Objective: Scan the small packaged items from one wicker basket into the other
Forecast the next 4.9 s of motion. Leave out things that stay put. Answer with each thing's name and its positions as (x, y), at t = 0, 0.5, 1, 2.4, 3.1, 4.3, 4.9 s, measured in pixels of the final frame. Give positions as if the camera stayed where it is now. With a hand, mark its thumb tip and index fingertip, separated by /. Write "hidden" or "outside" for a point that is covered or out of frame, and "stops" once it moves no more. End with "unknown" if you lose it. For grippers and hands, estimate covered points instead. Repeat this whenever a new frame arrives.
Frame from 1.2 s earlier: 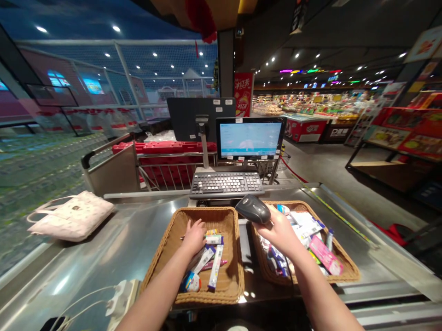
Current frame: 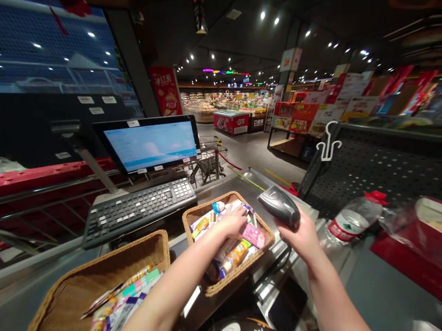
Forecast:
black handheld barcode scanner: (280, 206) (268, 206) (217, 216) (150, 250) (153, 249) (158, 249) (152, 253)
pink candy packet: (254, 235) (243, 225) (186, 205) hidden (117, 218) (119, 224) (127, 257)
left hand: (242, 240)/(246, 226) (236, 239)/(236, 217) (177, 220)/(172, 201) unknown
right hand: (275, 219)/(275, 211) (264, 221)/(264, 207) (220, 232)/(214, 215) (159, 267)/(143, 248) (163, 266)/(146, 250) (166, 267)/(150, 251) (161, 270)/(148, 259)

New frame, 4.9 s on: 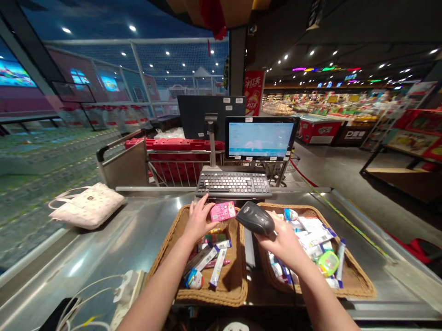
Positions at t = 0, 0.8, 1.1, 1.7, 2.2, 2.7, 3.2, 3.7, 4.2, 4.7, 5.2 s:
black handheld barcode scanner: (256, 219) (242, 220) (253, 219) (332, 218) (362, 230) (354, 227) (332, 213) (294, 206) (273, 208) (270, 209) (267, 211)
pink candy packet: (222, 211) (218, 239) (221, 246) stops
white stick packet with blue ends: hidden hidden hidden hidden (330, 231) (316, 228) (286, 200) (255, 186) (235, 182) (232, 183) (227, 185)
left hand: (217, 221)/(215, 205) (212, 247)/(214, 230) (214, 244)/(215, 228) (293, 240)/(295, 233) (305, 240)/(301, 234) (294, 231)/(292, 229) (264, 205)/(263, 200) (234, 190)/(235, 185) (216, 187)/(217, 182) (213, 188)/(214, 183) (209, 192)/(210, 185)
right hand: (261, 235)/(253, 221) (247, 235)/(240, 223) (258, 235)/(255, 230) (330, 234)/(328, 229) (358, 243)/(352, 236) (353, 240)/(347, 235) (332, 229)/(328, 223) (297, 222)/(291, 213) (277, 224)/(271, 211) (274, 226)/(269, 215) (271, 226)/(265, 215)

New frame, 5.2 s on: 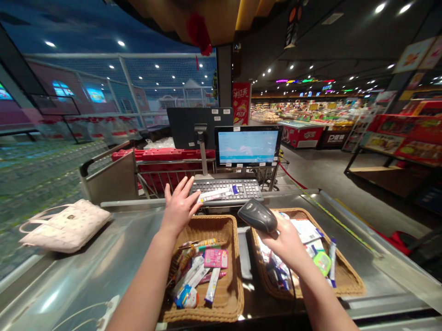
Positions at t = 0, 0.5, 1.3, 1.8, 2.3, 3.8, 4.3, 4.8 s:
black handheld barcode scanner: (258, 216) (251, 217) (235, 221) (232, 223) (290, 215) (343, 218) (311, 208) (265, 211)
white stick packet with blue ends: (218, 193) (209, 210) (199, 229) (197, 245) stops
white stick packet with blue ends: hidden hidden hidden hidden hidden (290, 220) (255, 202) (225, 196)
right hand: (262, 232)/(256, 221) (256, 233)/(250, 220) (240, 237)/(237, 231) (236, 240)/(233, 233) (288, 230)/(289, 229) (339, 233)/(337, 231) (307, 222)/(305, 216) (267, 226)/(263, 218)

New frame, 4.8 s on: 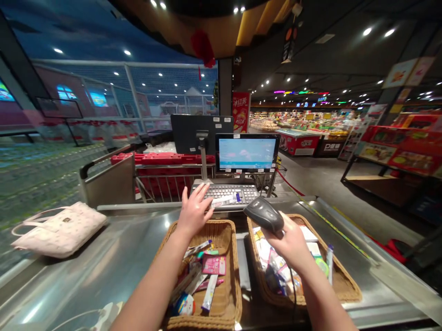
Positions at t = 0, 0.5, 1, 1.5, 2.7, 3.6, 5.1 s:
black handheld barcode scanner: (264, 214) (254, 216) (256, 215) (253, 218) (247, 221) (306, 221) (330, 222)
white stick packet with blue ends: (225, 200) (221, 197) (221, 195) (218, 197) (211, 250) hidden hidden
left hand: (212, 206)/(213, 202) (207, 205)/(209, 201) (207, 203)/(210, 199) (204, 203)/(207, 199) (203, 253)/(204, 252) (244, 250)/(246, 242) (269, 249)/(267, 246)
right hand: (265, 229)/(262, 221) (257, 232)/(253, 224) (258, 231)/(255, 223) (257, 233)/(253, 225) (249, 236)/(248, 231) (304, 237)/(305, 234) (330, 236)/(326, 230)

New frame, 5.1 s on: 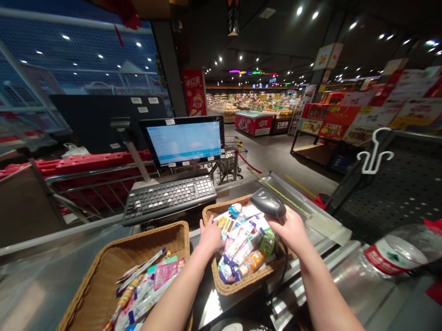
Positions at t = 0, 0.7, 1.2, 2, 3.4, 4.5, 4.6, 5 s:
black handheld barcode scanner: (268, 204) (266, 206) (245, 209) (202, 230) (164, 244) (185, 237) (199, 232) (245, 216)
white packet with brown and yellow stripes: (225, 224) (226, 222) (204, 195) (173, 205) (132, 252) (158, 270) stops
left hand: (224, 241)/(223, 238) (216, 225)/(217, 229) (190, 199)/(193, 204) (155, 206)/(161, 210) (122, 250)/(129, 253) (158, 255)/(160, 253) (164, 250)/(164, 246) (203, 233)/(202, 228)
right hand: (268, 218)/(266, 212) (265, 221)/(263, 216) (248, 225)/(243, 211) (213, 248)/(200, 229) (173, 262)/(163, 251) (189, 257)/(182, 236) (202, 251)/(197, 231) (245, 234)/(244, 214)

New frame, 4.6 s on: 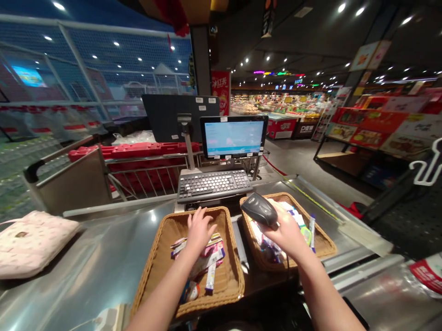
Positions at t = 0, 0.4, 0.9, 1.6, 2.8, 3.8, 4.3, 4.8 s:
black handheld barcode scanner: (260, 209) (298, 202) (311, 198) (310, 197) (299, 198) (302, 197) (291, 192) (262, 202)
small yellow snack packet: (256, 213) (256, 213) (256, 213) (260, 210) hidden (255, 210) (247, 189) (234, 180)
left hand: (214, 225)/(213, 222) (247, 216)/(245, 212) (258, 220)/(254, 211) (263, 214)/(260, 209) (275, 225)/(275, 226) (254, 204)/(255, 207) (238, 188)/(237, 192) (224, 180)/(224, 187)
right hand: (263, 223)/(258, 208) (299, 217)/(297, 200) (312, 212)/(309, 194) (313, 210)/(308, 193) (303, 211)/(297, 196) (306, 209)/(300, 194) (293, 205)/(290, 190) (271, 215)/(261, 201)

